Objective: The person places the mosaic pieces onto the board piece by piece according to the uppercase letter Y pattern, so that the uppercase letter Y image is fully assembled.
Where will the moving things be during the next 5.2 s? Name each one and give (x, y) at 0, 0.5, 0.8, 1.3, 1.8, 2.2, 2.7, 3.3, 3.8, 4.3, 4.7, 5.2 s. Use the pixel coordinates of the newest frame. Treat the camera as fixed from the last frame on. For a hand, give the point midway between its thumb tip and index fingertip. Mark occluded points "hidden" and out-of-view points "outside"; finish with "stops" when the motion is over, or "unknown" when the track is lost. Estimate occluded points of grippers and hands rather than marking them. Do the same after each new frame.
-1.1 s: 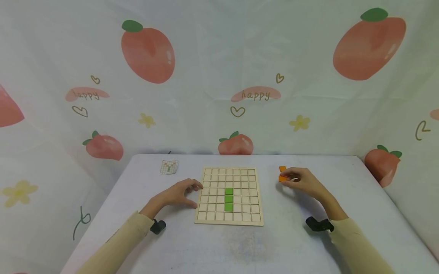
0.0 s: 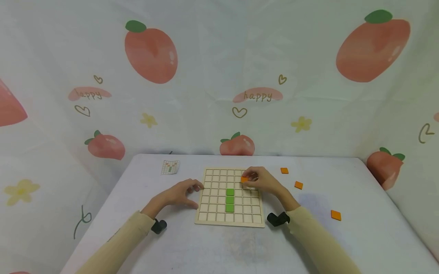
orange square mosaic tile: (245, 180) (228, 179) (222, 177) (218, 177) stops
right hand: (241, 183) (224, 182) (218, 179) (213, 179) (212, 180) (211, 180) (213, 179) (232, 175) (262, 178) (290, 184) (297, 184) (297, 188)

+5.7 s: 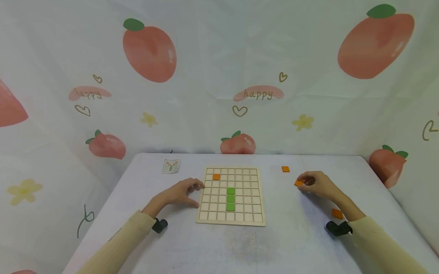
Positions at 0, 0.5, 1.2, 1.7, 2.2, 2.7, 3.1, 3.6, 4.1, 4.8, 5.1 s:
orange square mosaic tile: (299, 183) (295, 180) (277, 176) (261, 177) (241, 178) (229, 179) (225, 180) (223, 182) stops
right hand: (298, 187) (293, 183) (275, 179) (258, 179) (239, 181) (226, 182) (221, 182) (221, 184) (220, 186) (232, 179) (246, 177)

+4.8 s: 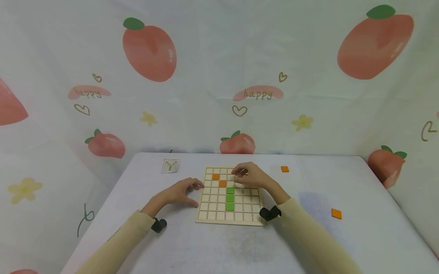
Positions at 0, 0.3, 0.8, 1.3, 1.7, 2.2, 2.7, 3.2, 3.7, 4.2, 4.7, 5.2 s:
orange square mosaic tile: (285, 169) (285, 169) (285, 169) (285, 169) (285, 169) (285, 169) (285, 169) (281, 168) (268, 170) (255, 175) (246, 178) (239, 180)
right hand: (232, 179) (246, 177) (273, 173) (287, 172) (285, 171) (284, 171) (285, 171) (278, 170) (265, 172) (252, 178) (242, 182) (236, 184)

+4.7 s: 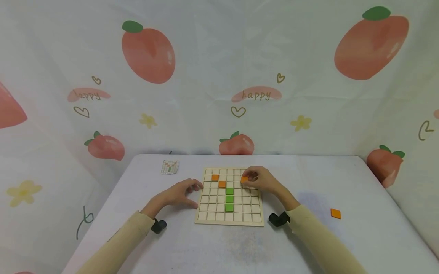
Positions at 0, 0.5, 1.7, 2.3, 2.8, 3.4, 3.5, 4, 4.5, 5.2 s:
orange square mosaic tile: (245, 179) (239, 181) stops
right hand: (241, 183) (235, 185) (234, 186) (241, 181) (260, 180) (290, 188) (294, 190) (313, 195) (328, 204) (332, 216)

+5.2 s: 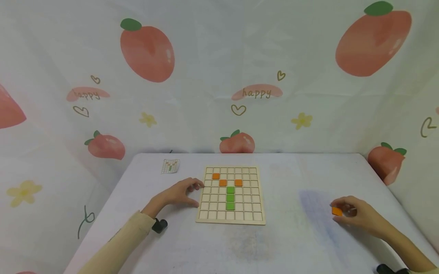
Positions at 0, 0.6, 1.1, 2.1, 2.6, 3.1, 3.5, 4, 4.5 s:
orange square mosaic tile: (337, 211) (334, 211) (323, 200) (307, 188) (290, 183) (270, 178) (259, 176) (250, 176) (247, 175)
right hand: (334, 214) (331, 214) (319, 203) (303, 191) (287, 185) (267, 180) (256, 178) (246, 177) (243, 177)

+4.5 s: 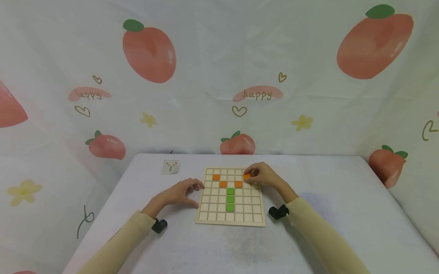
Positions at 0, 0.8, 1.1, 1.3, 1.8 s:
right hand: (243, 179) (242, 179) (241, 180) (240, 182) (238, 187)

